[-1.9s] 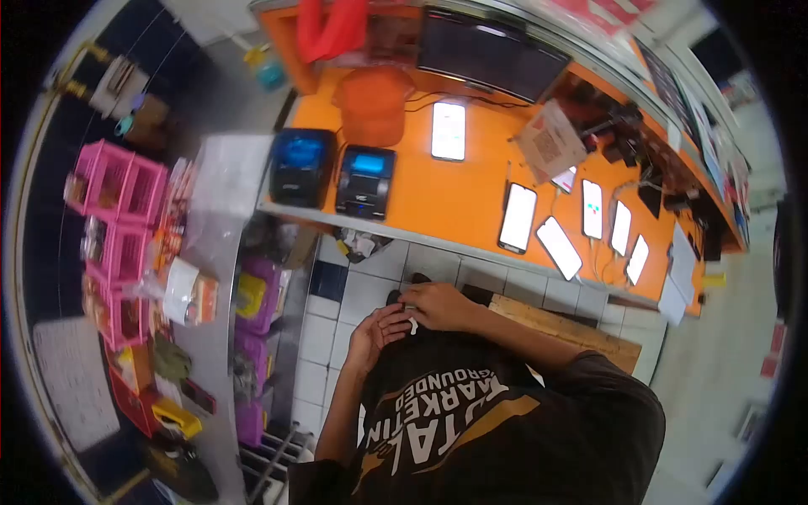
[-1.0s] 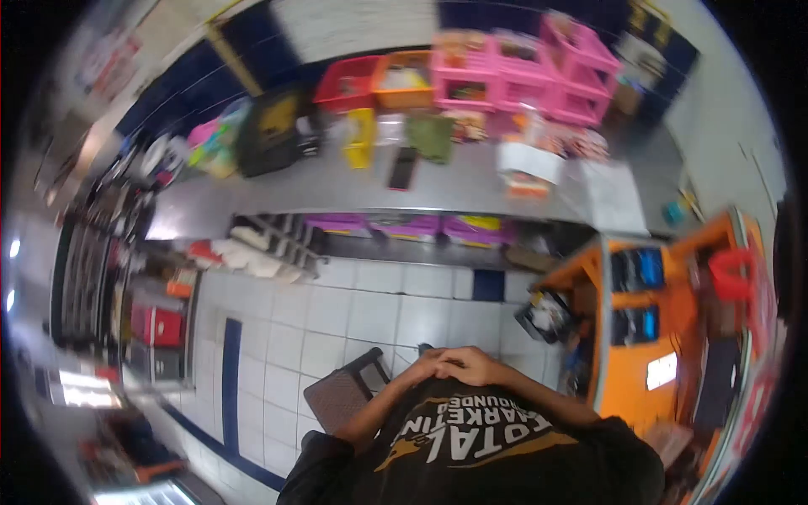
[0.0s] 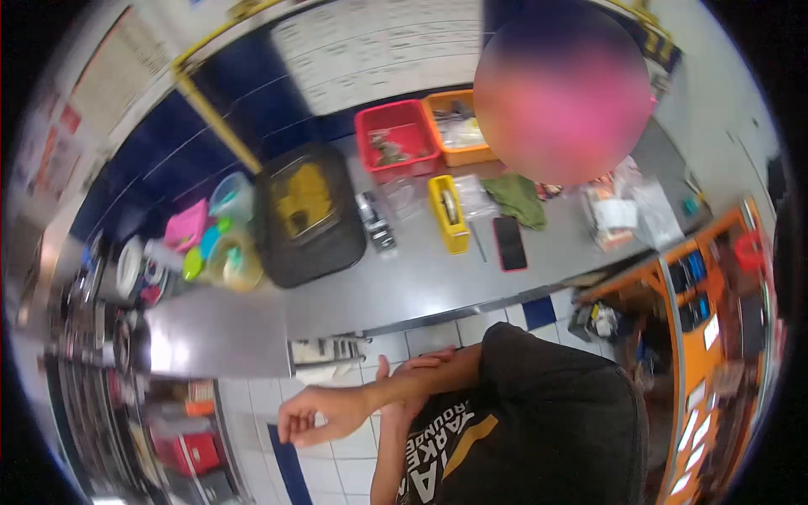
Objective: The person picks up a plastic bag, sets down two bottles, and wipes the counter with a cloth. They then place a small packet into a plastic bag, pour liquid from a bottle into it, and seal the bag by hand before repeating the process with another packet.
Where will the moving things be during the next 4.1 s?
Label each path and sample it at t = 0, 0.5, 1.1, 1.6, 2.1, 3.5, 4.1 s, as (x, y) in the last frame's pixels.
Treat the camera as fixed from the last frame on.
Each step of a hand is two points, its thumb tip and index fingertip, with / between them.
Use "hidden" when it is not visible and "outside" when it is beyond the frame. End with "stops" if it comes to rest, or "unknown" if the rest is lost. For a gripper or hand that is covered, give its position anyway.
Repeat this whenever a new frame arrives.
clear plastic bag with food box and receipt: (612, 215) (612, 215) (607, 216) (680, 172) (677, 179) stops
sauce bottle with teal cap: (632, 107) (632, 107) (632, 107) (632, 107) (632, 107) (634, 180) (603, 192)
sauce bottle with purple cap: (642, 114) (642, 114) (642, 114) (642, 114) (642, 114) (650, 156) (630, 174)
left hand: (378, 357)/(434, 358) (487, 317)/(494, 327) (583, 261)/(585, 269) (606, 209)/(608, 218) (631, 184)/(632, 190) (647, 190)/(630, 167) (515, 195)/(507, 186)
right hand: (295, 439)/(289, 437) (535, 272)/(532, 265) (622, 188)/(626, 190) (706, 149)/(706, 150) (689, 159)/(689, 154) (649, 176)/(645, 160) (638, 216)/(640, 211)

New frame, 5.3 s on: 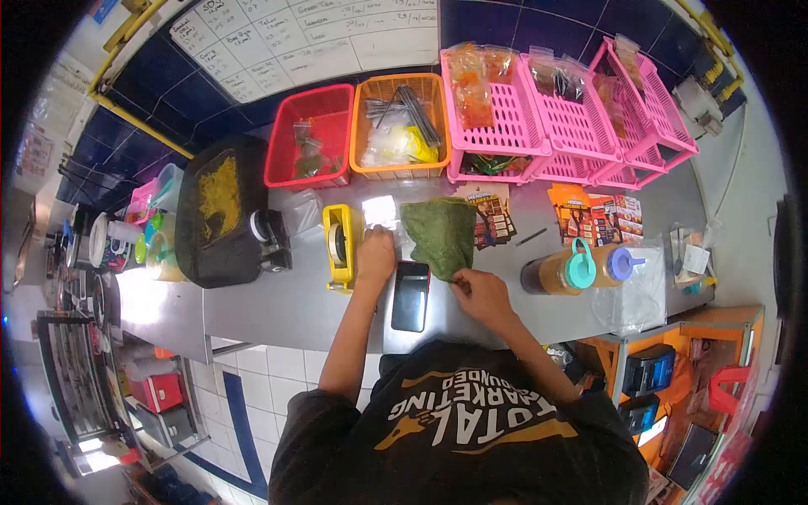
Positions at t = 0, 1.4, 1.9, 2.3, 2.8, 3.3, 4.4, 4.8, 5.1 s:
stack of small clear plastic bags: (380, 215) (431, 229) (400, 238) stops
small clear zip bag for sauce: hidden hidden (461, 238) (395, 256) hidden hidden hidden hidden (380, 437)
left hand: (388, 247)/(387, 240) (416, 225)/(410, 230) (453, 225)/(463, 233) (381, 262)/(391, 267) (307, 345)/(297, 343) (291, 338)/(302, 343) (376, 412)/(379, 409) (405, 455)/(409, 451) (381, 437)/(384, 436)
right hand: (454, 287)/(458, 281) (452, 227)/(454, 227) (515, 174)/(514, 168) (546, 69)/(544, 61) (540, 62)/(536, 53) (542, 60)/(539, 54) (582, 118)/(566, 101) (304, 427)/(296, 423) (330, 392)/(327, 392)

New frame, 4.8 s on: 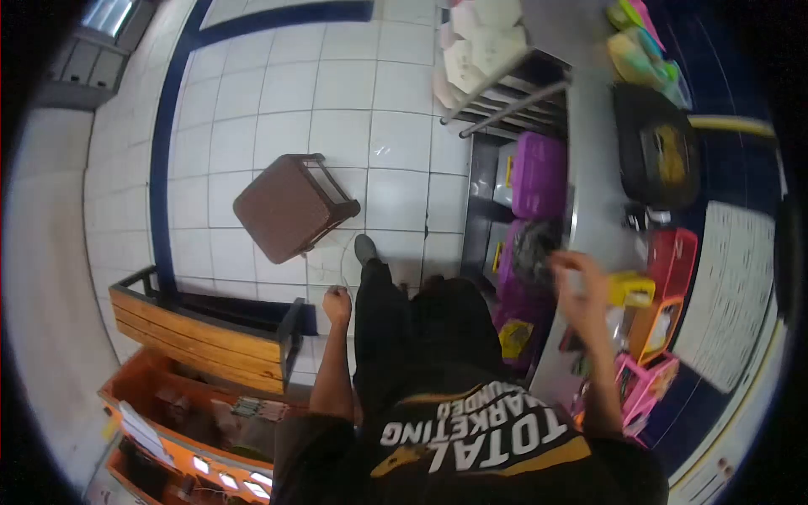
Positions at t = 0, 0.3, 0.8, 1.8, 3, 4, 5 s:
stack of small clear plastic bags: (615, 329) (615, 329) (615, 329) (615, 329) (628, 346) (624, 335) (624, 335)
small clear zip bag for sauce: hidden (354, 243) (364, 218) (573, 356) hidden hidden (605, 386)
small empty clear plastic bag: (381, 150) (381, 150) (384, 158) (576, 363) hidden hidden hidden
left hand: (340, 287)/(343, 289) (355, 246)/(357, 250) (364, 223)/(364, 225) (574, 360)/(570, 356) (626, 357)/(619, 352) (635, 354)/(633, 346) (610, 381)/(610, 374)
right hand: (559, 275)/(561, 259) (396, 162)/(393, 156) (380, 163)/(381, 162) (584, 360)/(570, 366) (616, 353)/(613, 352) (626, 367)/(619, 370) (601, 398)/(600, 402)

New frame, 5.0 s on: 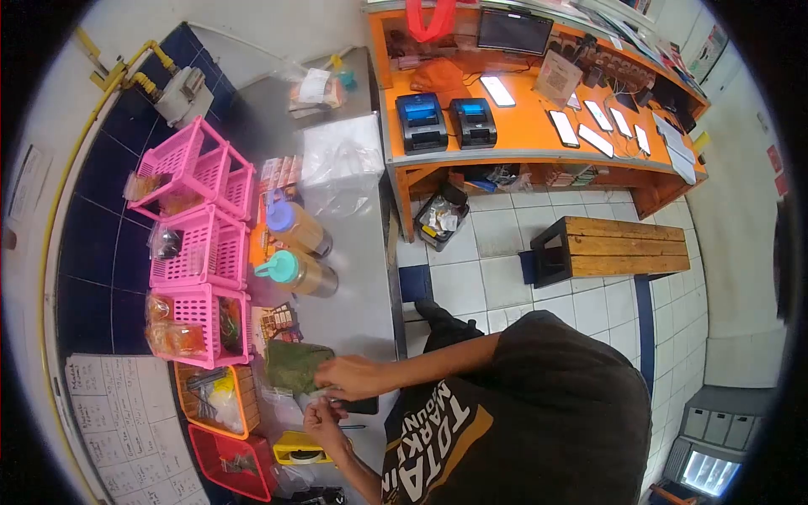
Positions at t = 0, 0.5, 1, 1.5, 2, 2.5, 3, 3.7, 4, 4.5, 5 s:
sauce bottle with teal cap: (300, 273) (300, 273) (300, 273) (300, 273) (300, 273) (300, 273) (300, 273) (290, 282) (289, 287) (278, 278) (283, 277)
small clear zip bag for sauce: (331, 399) (334, 395) (314, 381) (299, 363) (298, 365) (290, 372) (300, 353) (292, 341) (299, 348) (240, 320) (248, 283)
left hand: (319, 398)/(325, 407) (331, 392)/(336, 400) (316, 385)/(319, 394) (299, 373)/(293, 371) (290, 374)/(290, 371) (292, 366)/(285, 379) (304, 368)/(272, 358) (302, 339)/(279, 333) (307, 343)/(287, 337) (250, 320)/(233, 311) (260, 281)/(249, 269)
right hand: (332, 388)/(326, 380) (340, 396)/(337, 390) (324, 376)/(320, 372) (310, 356)/(307, 352) (305, 349)/(301, 343) (300, 377)/(302, 363) (300, 340)/(299, 343) (270, 274)/(267, 256) (266, 270)/(274, 259) (254, 307)/(251, 299) (308, 272)/(292, 293)

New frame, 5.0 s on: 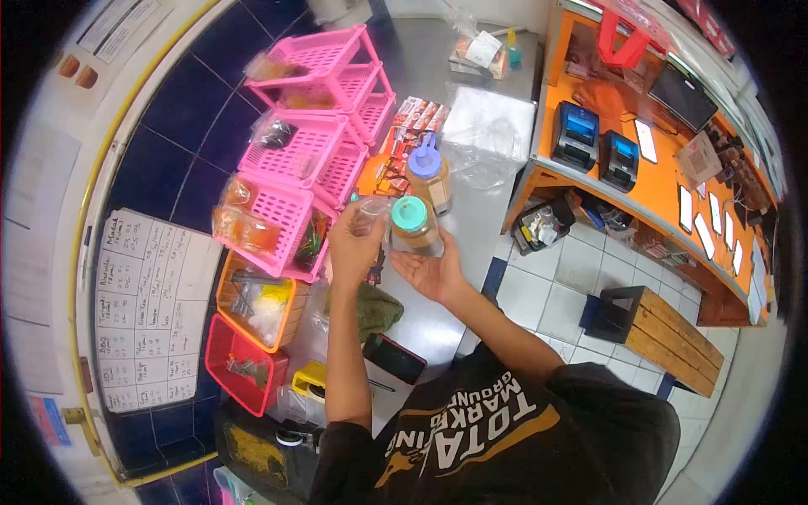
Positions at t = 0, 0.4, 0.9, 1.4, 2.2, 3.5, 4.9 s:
sauce bottle with teal cap: (414, 227) (420, 249) (439, 265) (429, 324) (415, 348) (435, 232) (428, 227)
small clear zip bag for sauce: (369, 215) (378, 271) (397, 330) (392, 363) (390, 374) (369, 330) (433, 320)
left hand: (383, 218)/(376, 201) (390, 278)/(374, 260) (411, 340)/(391, 322) (410, 358)/(381, 343) (409, 368)/(378, 350) (383, 316)/(362, 310) (417, 321)/(423, 319)
right hand: (428, 228)/(401, 240) (447, 225)/(421, 227) (453, 259)/(454, 227) (431, 397)/(445, 242) (455, 443)/(366, 276) (453, 225)/(426, 237) (426, 306)/(428, 311)

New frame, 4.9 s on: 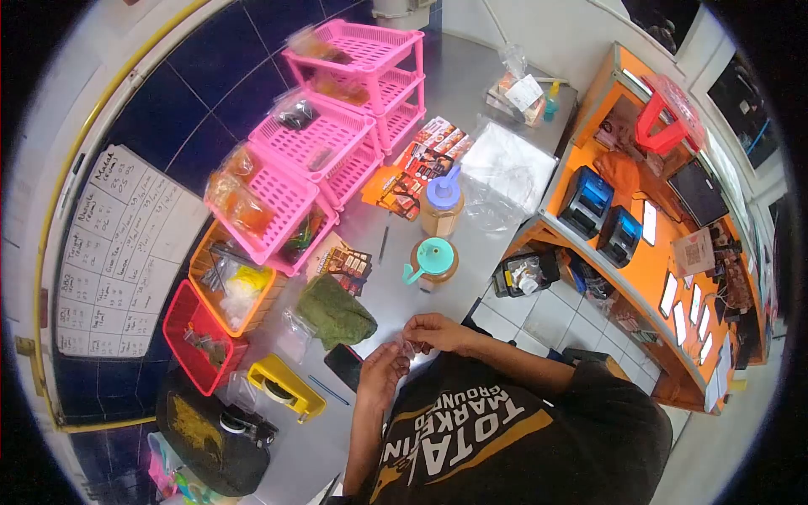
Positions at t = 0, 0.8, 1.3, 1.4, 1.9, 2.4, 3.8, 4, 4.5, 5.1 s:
small clear zip bag for sauce: (409, 350) (366, 313) (356, 329) (354, 332) (342, 333) (339, 347) (339, 320) (331, 309) (290, 204) (305, 163)
left hand: (394, 348)/(400, 346) (359, 331)/(341, 322) (344, 336)/(341, 326) (344, 338)/(341, 329) (328, 345)/(330, 339) (326, 359)/(324, 354) (320, 331)/(316, 330) (316, 324)/(312, 325) (271, 203)/(272, 208) (279, 216)/(280, 209)
right hand: (406, 335)/(406, 339) (379, 310)/(385, 306) (366, 330)/(363, 319) (358, 328)/(355, 318) (343, 337)/(339, 330) (345, 343)/(343, 337) (341, 312)/(340, 304) (338, 298)/(338, 289) (348, 312)/(338, 290) (351, 328)/(349, 324)

